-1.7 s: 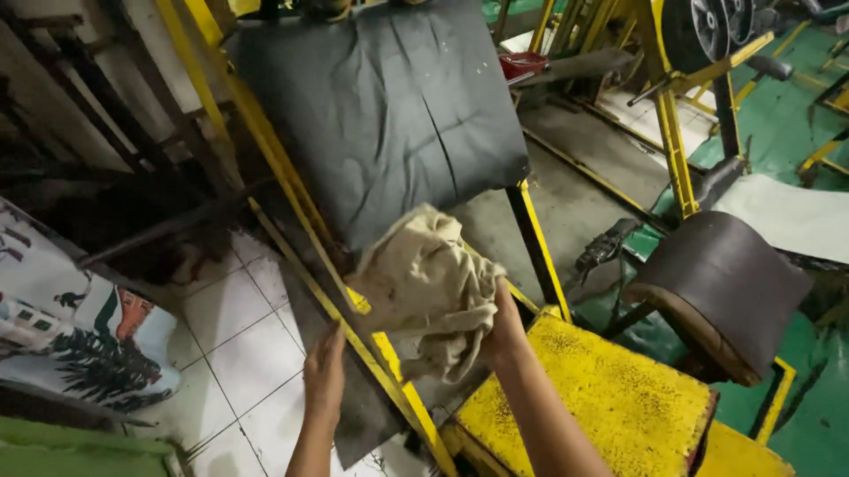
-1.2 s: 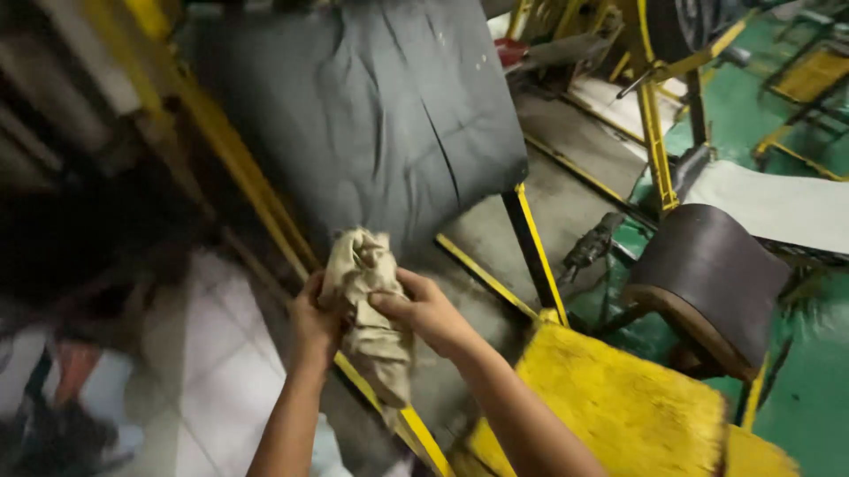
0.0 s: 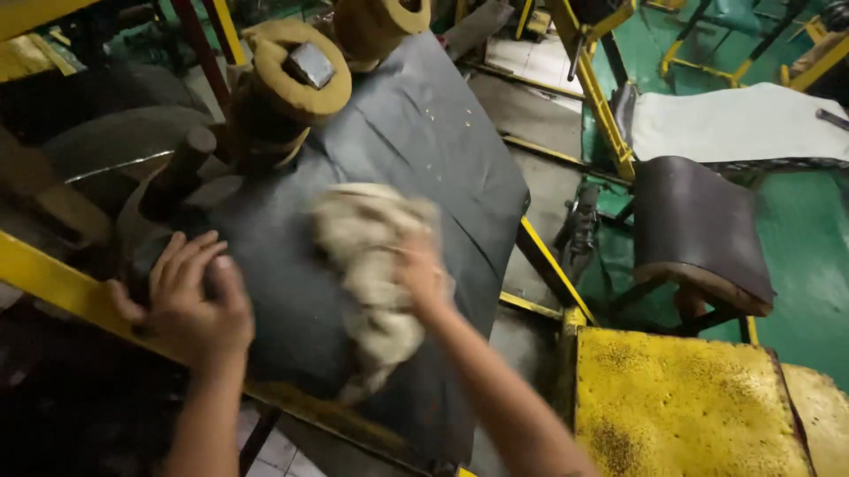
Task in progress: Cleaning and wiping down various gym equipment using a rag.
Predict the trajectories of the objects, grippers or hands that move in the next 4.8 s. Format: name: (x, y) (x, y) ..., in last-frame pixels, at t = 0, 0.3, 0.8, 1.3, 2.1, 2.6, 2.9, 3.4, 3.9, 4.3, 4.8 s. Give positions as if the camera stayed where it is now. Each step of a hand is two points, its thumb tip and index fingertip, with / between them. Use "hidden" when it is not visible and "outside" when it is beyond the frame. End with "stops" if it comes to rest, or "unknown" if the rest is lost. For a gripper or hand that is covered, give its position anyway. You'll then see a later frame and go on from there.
beige cloth rag: (371, 272) (449, 325) (381, 266) (469, 267) (429, 343) (427, 315) (339, 267) (494, 370) (446, 392) (455, 430) (444, 310)
left hand: (221, 250)/(224, 256) (258, 229)/(251, 222) (351, 201)/(349, 188) (370, 203)/(357, 158) (378, 199)/(371, 157) (345, 313)/(346, 267) (294, 273)/(295, 243) (309, 291)/(300, 254) (405, 377)/(411, 332) (466, 362)/(457, 326) (420, 243)/(422, 207)
right hand: (395, 265)/(391, 251) (462, 307)/(466, 299) (365, 228)/(377, 194) (470, 277)/(496, 252) (432, 335)/(432, 319) (416, 313)/(434, 287) (328, 290)/(342, 262) (486, 365)/(495, 359) (468, 416)/(480, 390) (465, 439)/(478, 427) (436, 302)/(453, 285)

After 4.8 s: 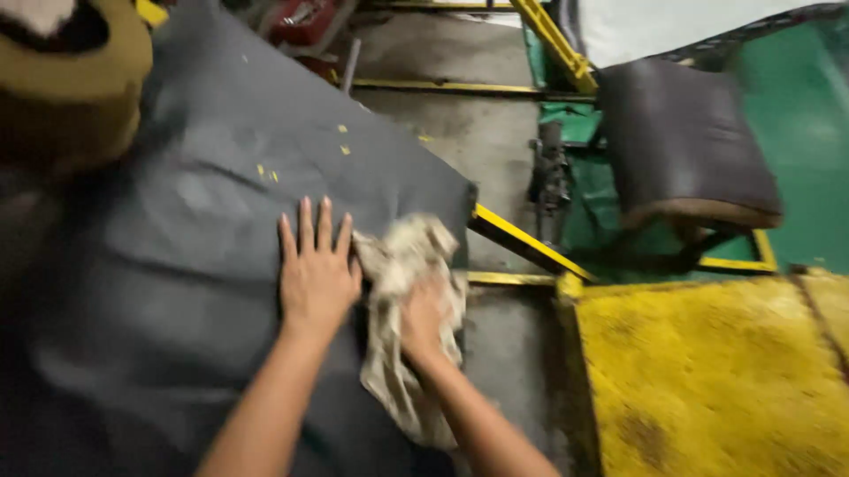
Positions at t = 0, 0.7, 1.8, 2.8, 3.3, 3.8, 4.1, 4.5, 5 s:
beige cloth rag: (411, 311) (475, 309) (291, 135) (279, 117) (263, 79) (474, 202) (450, 232) (483, 233) (468, 335)
left hand: (348, 260)/(339, 214) (346, 240)/(331, 195) (345, 244)/(277, 207) (329, 238)/(257, 214) (341, 230)/(270, 205) (357, 241)/(349, 217) (348, 235)/(342, 218) (353, 240)/(345, 220) (363, 249)/(357, 228)
right hand: (400, 305)/(415, 280) (460, 285)/(458, 272) (294, 157)/(286, 118) (262, 160)/(247, 98) (235, 113)/(228, 67) (471, 201)/(467, 186) (434, 267)/(440, 235) (473, 211)/(473, 216) (472, 340)/(467, 334)

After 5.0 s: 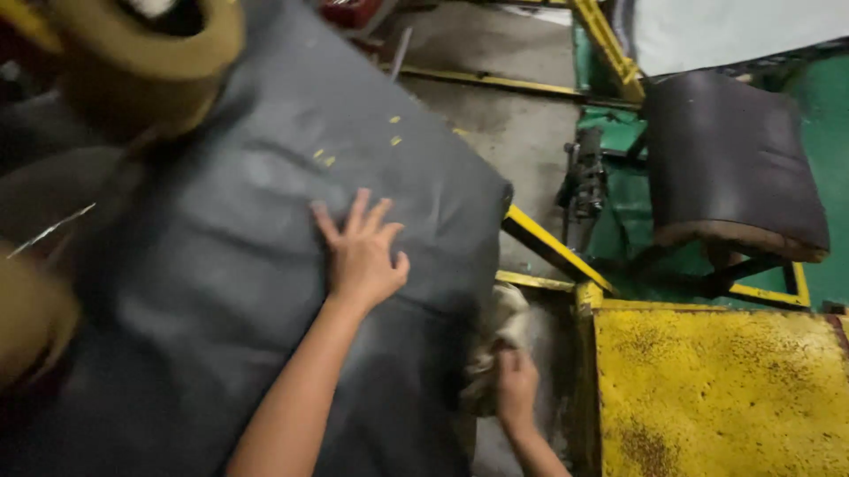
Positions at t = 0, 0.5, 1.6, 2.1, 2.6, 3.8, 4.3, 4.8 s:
beige cloth rag: (496, 342) (427, 197) (61, 200) (56, 172) (11, 146) (306, 19) (482, 228) (398, 275)
left hand: (397, 253)/(391, 230) (211, 410)/(207, 373) (157, 233)/(118, 204) (105, 177)/(47, 141) (95, 188)/outside (265, 60)/outside (372, 269)/(353, 202) (262, 405)/(232, 352)
right hand: (501, 349)/(495, 340) (393, 215)/(405, 185) outside (116, 200)/(22, 149) (66, 212)/outside (333, 25)/outside (483, 285)/(483, 264) (389, 340)/(390, 311)

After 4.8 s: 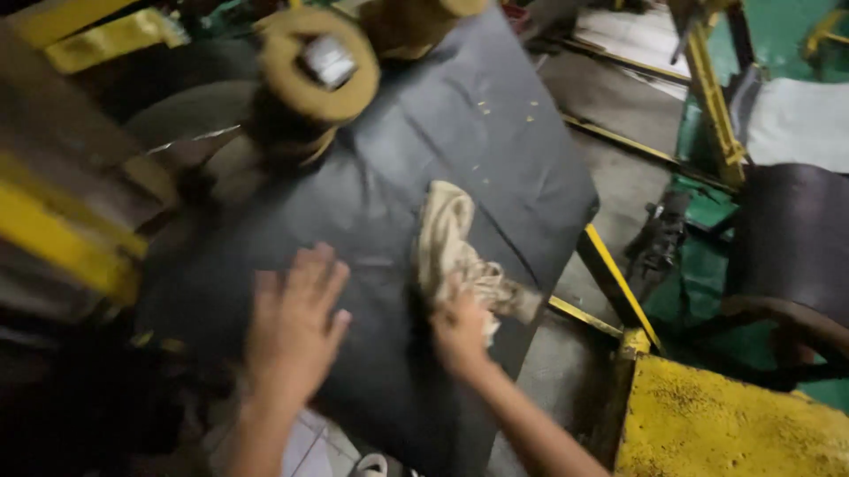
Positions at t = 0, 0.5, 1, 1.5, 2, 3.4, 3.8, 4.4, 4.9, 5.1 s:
beige cloth rag: (464, 265) (244, 240) (512, 443) (242, 372) (108, 296) outside (73, 178) outside (75, 162) (21, 45)
left hand: (350, 320)/(343, 268) (186, 281)/(203, 267) (232, 305)/(233, 284) (159, 348)/(153, 306) (104, 313)/(121, 288) outside (127, 177)/(23, 167) outside (156, 205)/(152, 188) (64, 124)/(50, 109)
right hand: (441, 318)/(448, 294) (231, 318)/(211, 279) outside/(497, 446) (262, 444)/(258, 369) (162, 330)/(136, 299) (159, 239)/(154, 201) (154, 232)/(146, 196) (162, 235)/(157, 203) (177, 240)/(168, 208) (182, 251)/(177, 219)

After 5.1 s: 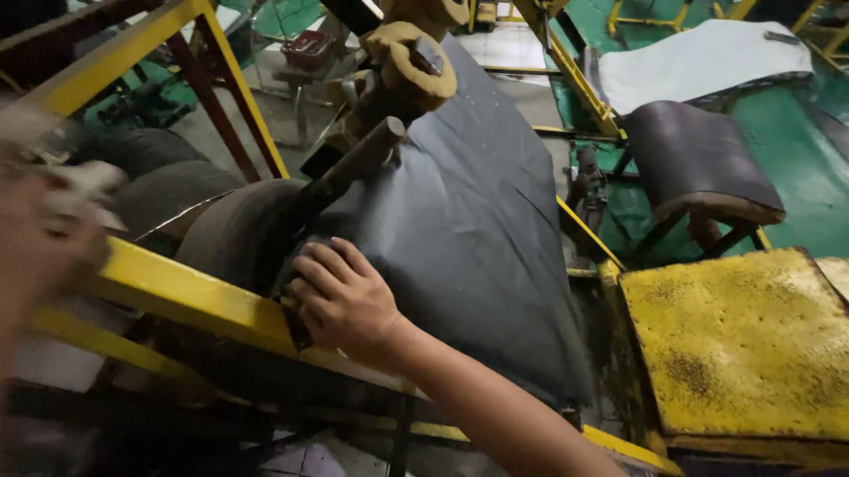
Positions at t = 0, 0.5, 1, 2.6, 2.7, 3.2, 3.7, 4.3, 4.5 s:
beige cloth rag: (53, 179) (157, 285) (95, 219) hidden (481, 365) (448, 258) (551, 271) (556, 261) (487, 241)
left hand: (110, 245)/(89, 235) (257, 289)/(255, 288) (136, 244)/(85, 213) unknown
right hand: (303, 315)/(293, 285) (306, 310)/(294, 285) (381, 301)/(373, 250) (435, 351)/(416, 268) (493, 319)/(483, 247) (418, 292)/(437, 251) (531, 281)/(525, 265) (536, 270)/(536, 250) (474, 251)/(487, 227)

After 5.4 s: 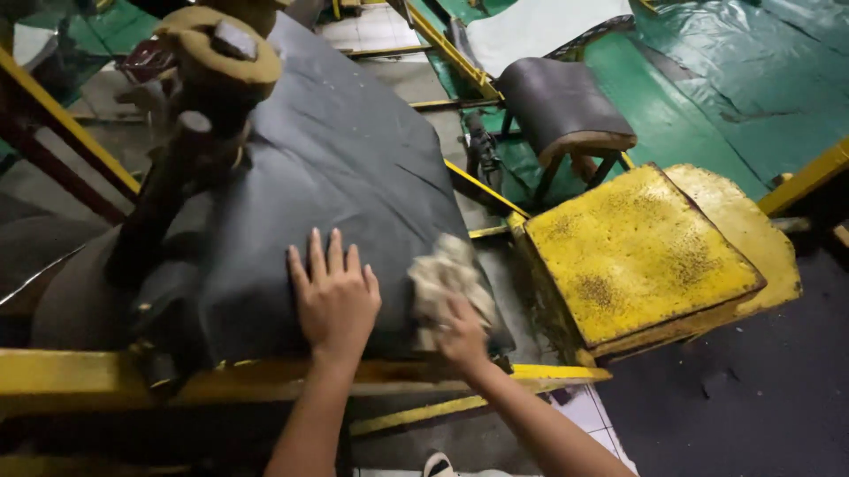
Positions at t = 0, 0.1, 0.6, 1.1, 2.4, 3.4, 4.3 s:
beige cloth rag: (448, 289) (489, 311) (459, 301) (427, 289) (750, 475) outside outside
left hand: (365, 262)/(350, 247) (366, 268)/(353, 248) (365, 275)/(356, 257) (389, 297)/(379, 274) (651, 422)/(643, 404) (773, 471)/(772, 471) outside
right hand: (435, 325)/(434, 300) (468, 327)/(468, 304) (439, 329)/(443, 300) (413, 320)/(416, 289) outside/(763, 460) outside outside

